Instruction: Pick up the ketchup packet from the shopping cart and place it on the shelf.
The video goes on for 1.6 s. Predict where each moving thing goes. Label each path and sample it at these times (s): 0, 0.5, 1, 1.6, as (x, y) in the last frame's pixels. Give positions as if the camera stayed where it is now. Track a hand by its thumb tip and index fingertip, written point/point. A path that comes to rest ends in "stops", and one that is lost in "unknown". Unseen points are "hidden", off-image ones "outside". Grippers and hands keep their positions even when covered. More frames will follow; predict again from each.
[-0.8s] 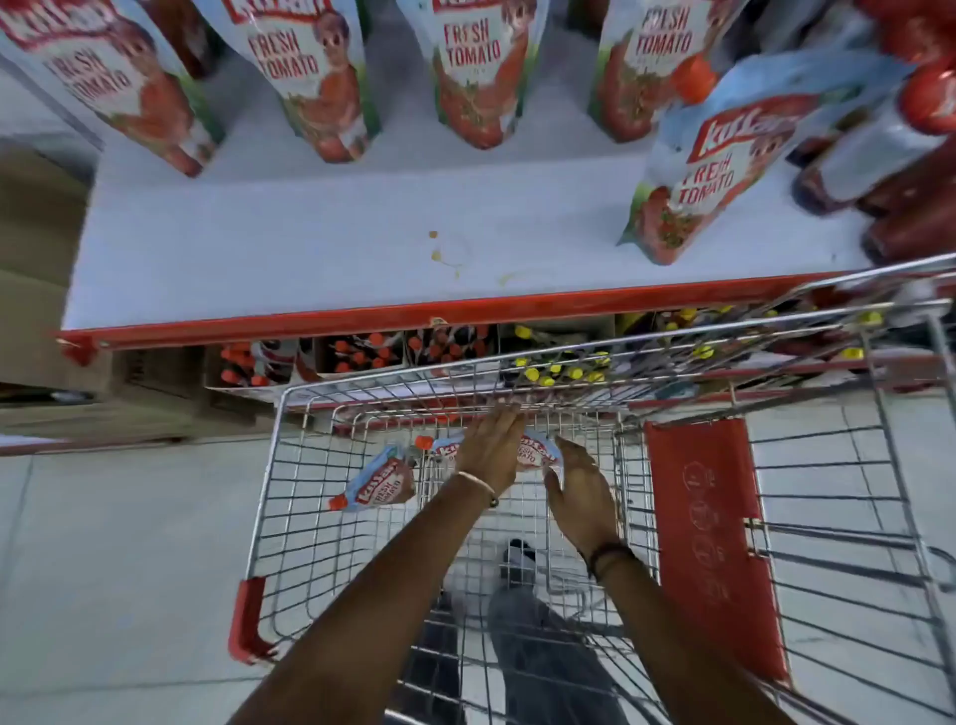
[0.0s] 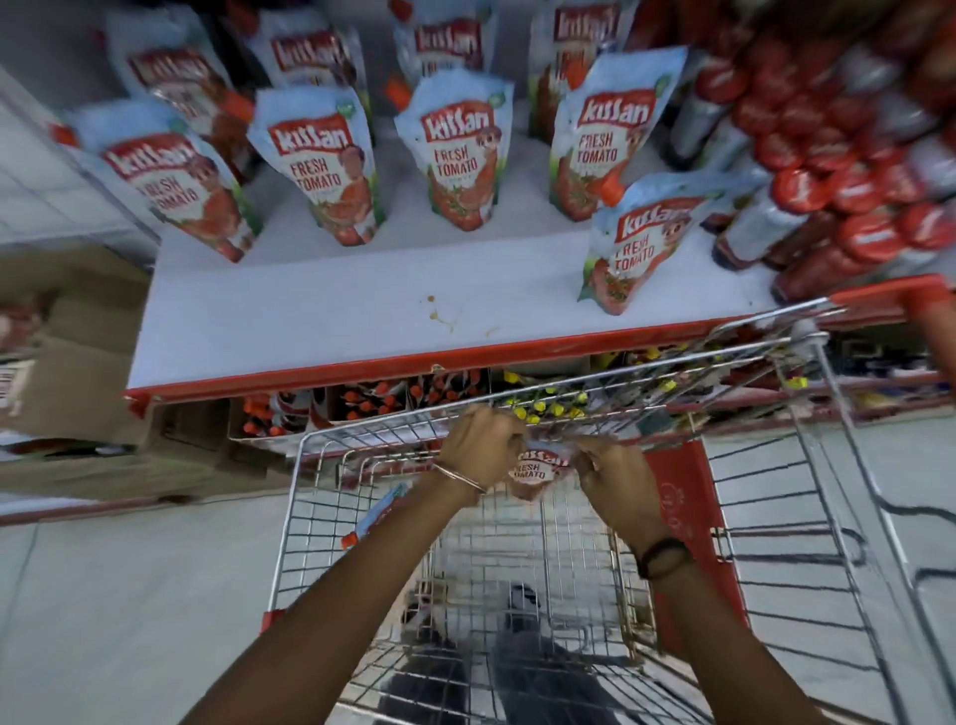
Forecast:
Kissan ketchup pouch: (535, 468) (506, 370) (475, 265) (476, 271)
left hand: (513, 435)/(527, 438) (476, 280)/(491, 272) (446, 192)/(455, 191) (444, 205)/(458, 196)
right hand: (579, 453)/(565, 439) (561, 275)/(555, 266) (518, 182)/(513, 181) (524, 214)/(517, 188)

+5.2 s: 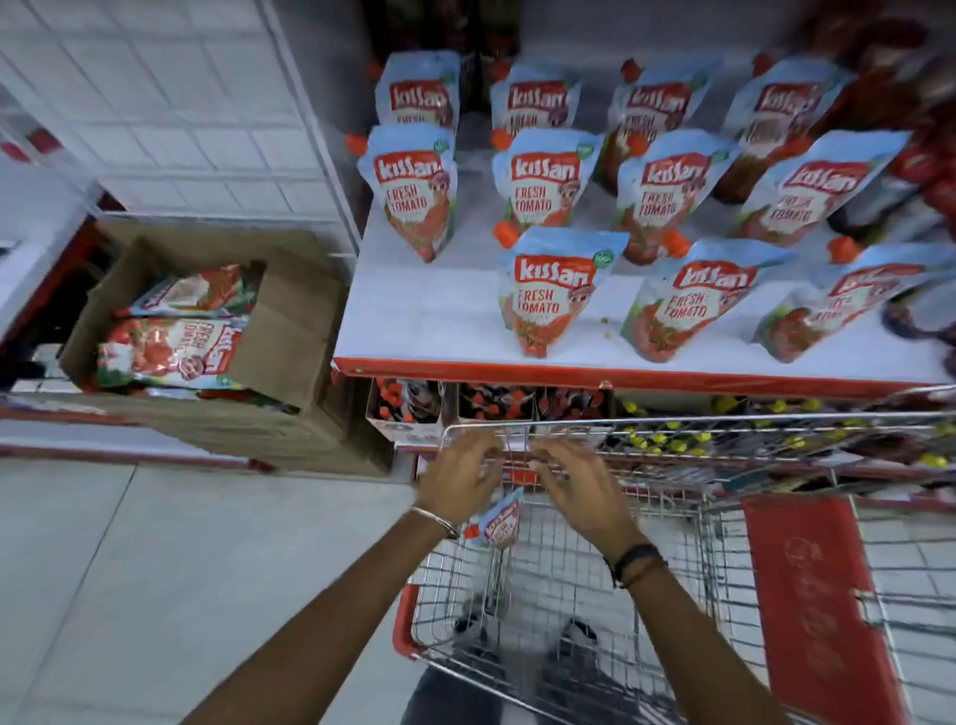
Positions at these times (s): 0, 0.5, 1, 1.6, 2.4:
Kissan ketchup pouch: (499, 522) (501, 518) (501, 513) (441, 377) (393, 288)
left hand: (498, 459)/(501, 450) (486, 524)/(485, 519) (478, 500)/(484, 500) (394, 321)/(402, 317) (357, 232)/(363, 232)
right hand: (535, 461)/(528, 441) (525, 515)/(506, 494) (543, 488)/(520, 486) (487, 309)/(474, 293) (433, 228)/(416, 224)

